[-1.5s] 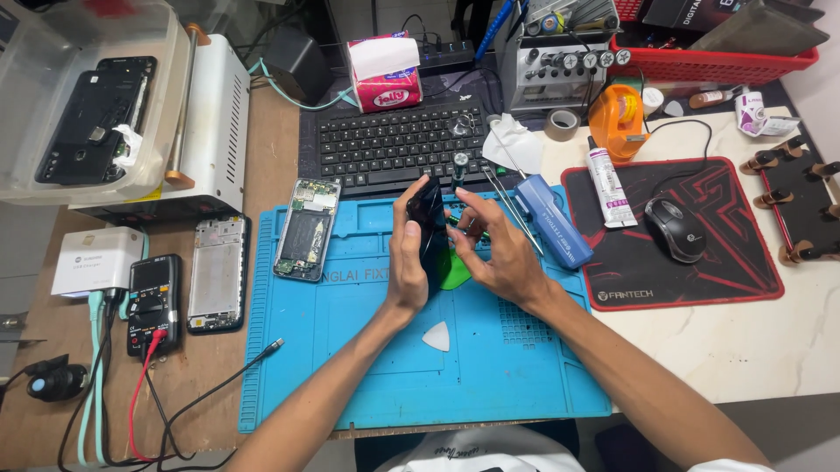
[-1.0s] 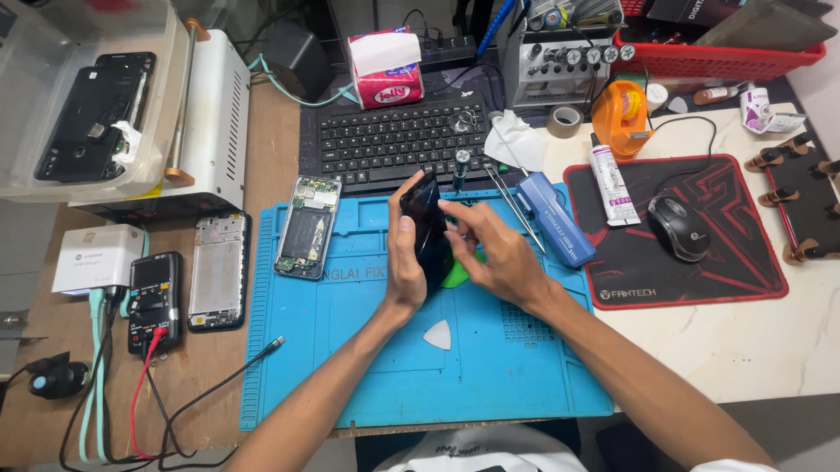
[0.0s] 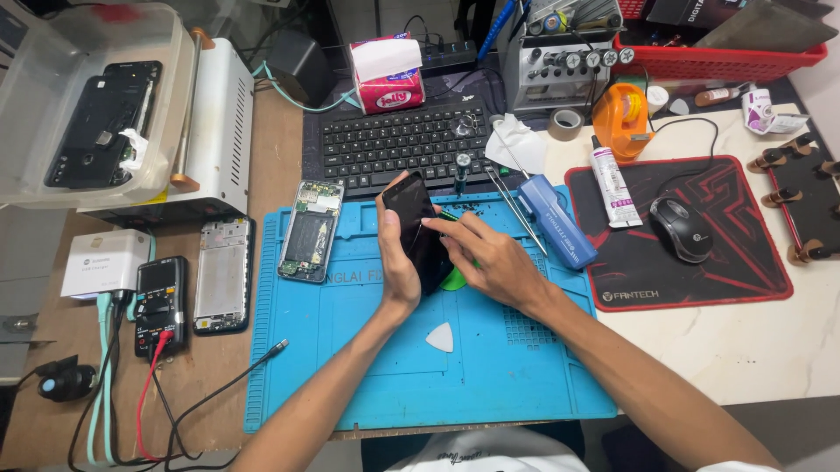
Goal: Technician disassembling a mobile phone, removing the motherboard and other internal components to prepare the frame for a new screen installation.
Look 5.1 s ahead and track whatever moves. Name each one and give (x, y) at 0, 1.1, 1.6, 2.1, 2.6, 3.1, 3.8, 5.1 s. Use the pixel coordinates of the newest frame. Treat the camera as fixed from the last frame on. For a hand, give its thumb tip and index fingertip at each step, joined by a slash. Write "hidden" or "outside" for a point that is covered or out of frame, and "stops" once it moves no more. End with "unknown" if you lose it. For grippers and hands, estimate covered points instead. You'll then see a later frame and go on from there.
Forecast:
black phone screen: (417, 231) (420, 230) (399, 220) (390, 214) (401, 218) (408, 222) (467, 253) (428, 238)
left hand: (387, 216)/(410, 175) (390, 214)/(416, 176) (364, 198)/(388, 161) (363, 192)/(384, 159) (378, 196)/(396, 159) (381, 199)/(403, 163) (440, 231)/(470, 200) (397, 214)/(418, 177)
right hand: (449, 239)/(428, 224) (448, 241)/(429, 225) (469, 216)/(454, 211) (452, 232)/(444, 230) (472, 211)/(459, 206) (528, 171)/(519, 164) (535, 184)/(556, 162) (542, 147)/(545, 117)

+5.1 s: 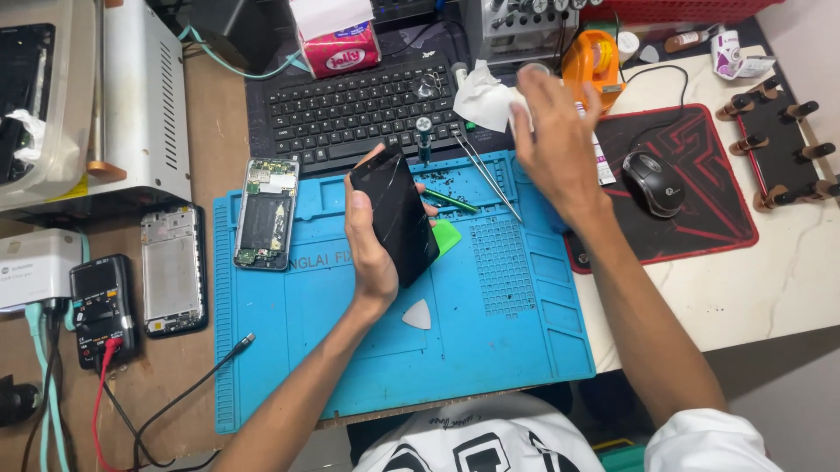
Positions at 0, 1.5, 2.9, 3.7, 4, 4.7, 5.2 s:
black phone screen: (396, 216) (260, 228) (259, 225) (331, 160) (348, 188) (315, 188) (341, 197)
left hand: (359, 193)/(381, 149) (295, 243)/(229, 218) (293, 239)/(231, 222) (358, 155)/(349, 137) (347, 154)/(354, 135) (262, 170)/(316, 130) (286, 178)/(344, 139)
right hand: (514, 107)/(515, 73) (303, 193)/(291, 181) (283, 173)/(278, 161) (415, 210)/(401, 206) (408, 240)/(401, 234) (413, 241)/(410, 240) (409, 252)/(410, 251)

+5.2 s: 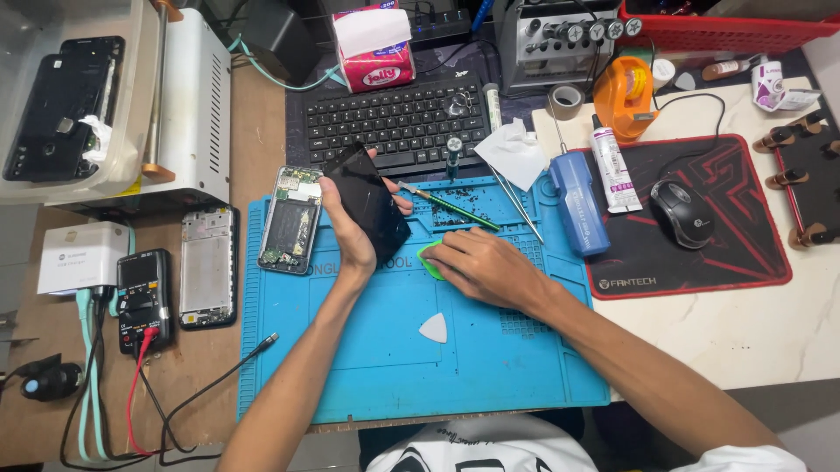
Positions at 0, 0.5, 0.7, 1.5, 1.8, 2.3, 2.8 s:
blue electric glue remover tool: (579, 203) (579, 203) (579, 203) (575, 176) (585, 170) (609, 168) (623, 192)
right hand: (431, 262)/(432, 261) (449, 229)/(440, 224) (483, 184)/(488, 158) (548, 185)/(571, 131) (578, 184)/(588, 135) (596, 159)/(621, 138) (684, 99)/(690, 89)

